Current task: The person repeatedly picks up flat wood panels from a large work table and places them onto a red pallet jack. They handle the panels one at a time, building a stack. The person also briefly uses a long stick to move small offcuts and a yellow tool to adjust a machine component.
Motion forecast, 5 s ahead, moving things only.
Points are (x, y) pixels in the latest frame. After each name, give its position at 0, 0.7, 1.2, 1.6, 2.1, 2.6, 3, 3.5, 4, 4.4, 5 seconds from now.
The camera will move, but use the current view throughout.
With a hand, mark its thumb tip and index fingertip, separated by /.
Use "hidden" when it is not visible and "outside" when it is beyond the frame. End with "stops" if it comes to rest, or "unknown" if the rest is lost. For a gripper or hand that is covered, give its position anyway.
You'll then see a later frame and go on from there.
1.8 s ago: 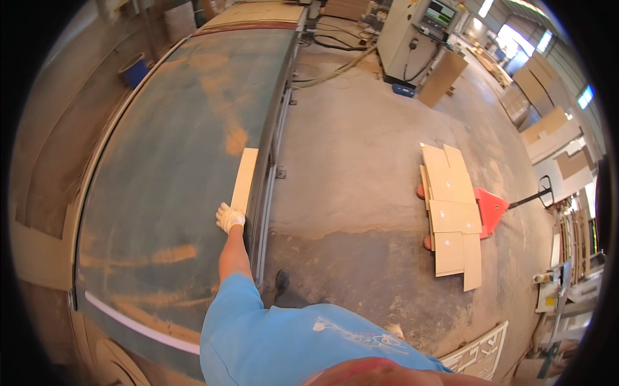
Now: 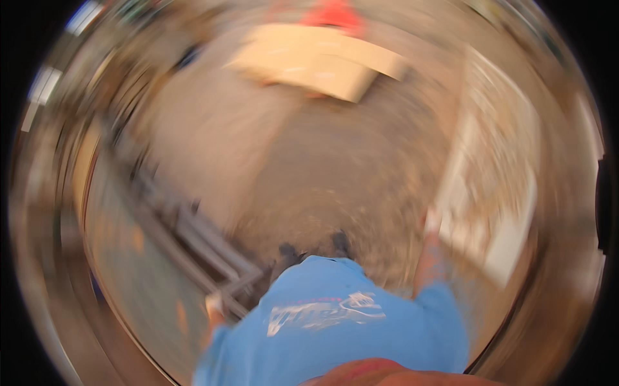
long pale pink stick: hidden (221, 373) (159, 318) (136, 263) (111, 193) (109, 162) (109, 149) (106, 148) (106, 153) (107, 154) (104, 162)
yellow air blow gun: hidden hidden hidden hidden (116, 29) (116, 29) (116, 29) (116, 29) (116, 29) (102, 41) (102, 105)
left hand: (225, 291)/(224, 295) (242, 338)/(248, 348) (147, 296)/(145, 289) (127, 239)/(126, 237) (122, 175)/(124, 173) (125, 148)/(128, 153) (121, 138)/(124, 144) (116, 129)/(118, 135) (119, 127)/(119, 133) (119, 125)/(121, 129) (102, 141)/(101, 147)
right hand: (426, 209)/(422, 215) (300, 194)/(305, 192) (281, 185)/(283, 186) (225, 133)/(228, 133) (183, 125)/(187, 126) (191, 111)/(194, 112) (156, 84)/(158, 84) (140, 70)/(141, 71) (128, 27)/(129, 27) (112, 37)/(112, 36) (114, 102)/(114, 103)

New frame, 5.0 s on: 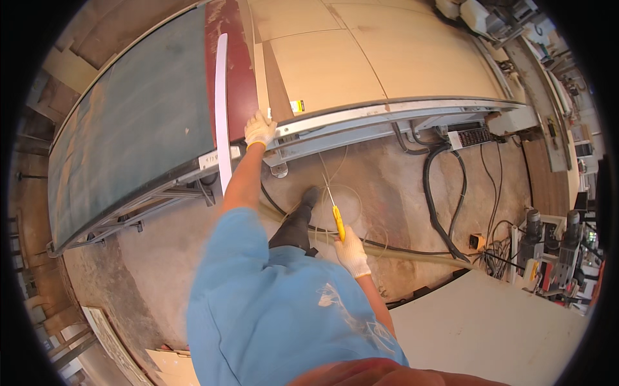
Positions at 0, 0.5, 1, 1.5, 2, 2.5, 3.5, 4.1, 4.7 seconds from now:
long pale pink stick: (221, 114) (221, 114) (221, 121) (223, 125) (214, 150) (198, 145) (196, 129) (193, 136) (193, 136)
yellow air blow gun: (339, 220) (393, 159) (447, 158) (420, 202) (318, 244) (252, 164) (282, 319) (320, 319) (266, 292)
thin wood offcut strip: (259, 68) (266, 53) (266, 53) (266, 53) (266, 53) (266, 53) hidden hidden hidden
left hand: (275, 123)/(261, 114) (297, 118)/(285, 109) (224, 157)/(208, 151) (239, 174)/(220, 166) (218, 209)/(205, 198) (195, 227)/(185, 219) (182, 176)/(177, 163) (193, 250)/(191, 245) (190, 278)/(191, 277)
right hand: (339, 241)/(342, 234) (385, 196)/(389, 192) (434, 177)/(436, 180) (403, 207)/(406, 206) (317, 248)/(319, 241) (271, 172)/(274, 171) (286, 316)/(283, 315) (311, 310)/(310, 310) (266, 291)/(267, 288)

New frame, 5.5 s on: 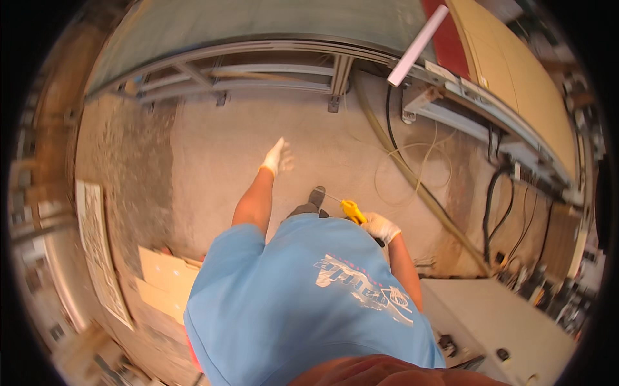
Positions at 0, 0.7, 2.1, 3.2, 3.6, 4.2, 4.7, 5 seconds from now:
yellow air blow gun: (353, 211) (362, 234) (275, 160) (201, 180) (177, 175) (166, 112) (264, 141) (323, 195)
left hand: (284, 141)/(289, 146) (315, 170)/(316, 172) (284, 154)/(287, 162) (198, 168)/(205, 175) (173, 165)/(180, 170) (172, 109)/(174, 113) (268, 157)/(271, 153) (331, 211)/(325, 208)
right hand: (361, 225)/(357, 222) (364, 250)/(363, 246) (284, 194)/(289, 189) (375, 212)/(376, 211) (262, 139)/(263, 139) (270, 158)/(275, 160) (447, 144)/(441, 133) (516, 257)/(520, 250)

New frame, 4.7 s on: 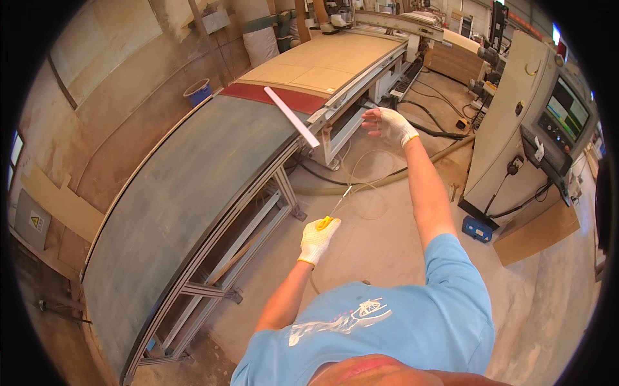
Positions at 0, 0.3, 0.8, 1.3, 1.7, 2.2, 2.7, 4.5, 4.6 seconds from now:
yellow air blow gun: (324, 224) (381, 188) (419, 147) (419, 144) (418, 157) (440, 157) (447, 145) (436, 85) (438, 86)
left hand: (338, 223)/(334, 226) (392, 185)/(390, 192) (429, 144)/(429, 154) (425, 140)/(425, 146) (412, 147)/(413, 150) (392, 121)/(393, 127) (355, 124)/(347, 127) (397, 80)/(396, 82) (398, 80)/(397, 83)
right hand: (374, 109)/(367, 113) (434, 87)/(431, 84) (443, 92)/(440, 85) (434, 102)/(433, 101) (421, 158)/(422, 151) (445, 162)/(444, 162) (448, 148)/(449, 151) (435, 86)/(435, 89) (436, 87)/(437, 90)

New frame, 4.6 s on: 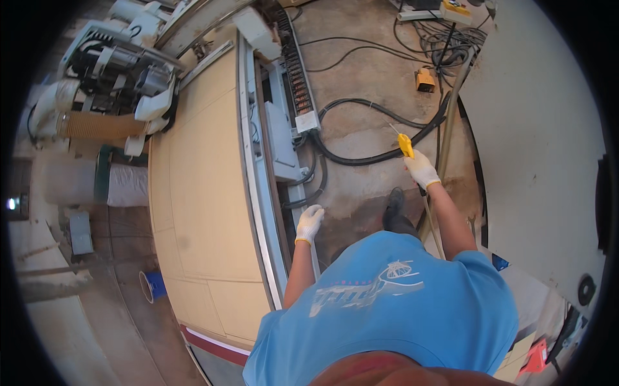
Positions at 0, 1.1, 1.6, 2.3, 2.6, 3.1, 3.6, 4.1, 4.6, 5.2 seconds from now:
yellow air blow gun: (405, 146) (394, 49) (375, 36) (313, 1) outside outside outside outside (253, 28) (219, 96)
left hand: (321, 210)/(321, 207) (316, 103)/(318, 105) (312, 95)/(310, 99) (276, 31)/(284, 31) (276, 17)/(280, 20) (306, 43)/(308, 44) (313, 17)/(317, 20) (336, 50)/(338, 53) (388, 96)/(390, 94) (417, 146)/(416, 144)
right hand: (405, 159)/(407, 161) (394, 56)/(395, 60) (378, 41)/(380, 44) outside/(323, 1) outside outside outside outside/(292, 0) (256, 31)/(260, 33) (226, 99)/(230, 99)

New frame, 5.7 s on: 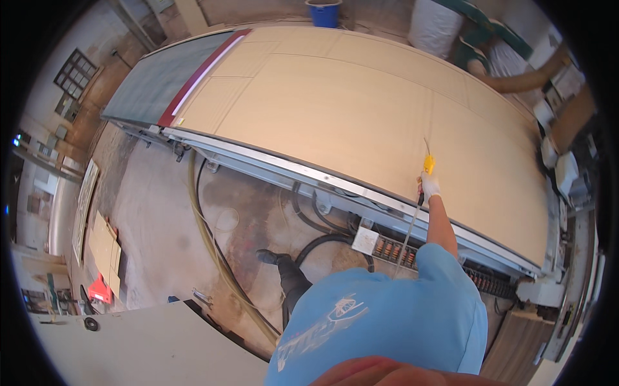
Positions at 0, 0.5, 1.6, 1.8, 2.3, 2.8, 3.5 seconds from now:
yellow air blow gun: (428, 165) (310, 139) (136, 149) (128, 173) (119, 170) (111, 179) (76, 231)
left hand: (281, 311)/(284, 310) (214, 281)/(216, 283) (168, 252)/(172, 254) (133, 236)/(138, 238) (110, 172)/(114, 170) (111, 181)/(113, 183) (76, 236)/(76, 236)
right hand: (422, 172)/(419, 177) (304, 148)/(305, 153) (138, 154)/(139, 154) (131, 176)/(133, 177) (118, 176)/(121, 172) (96, 143)/(99, 140) (65, 262)/(66, 265)

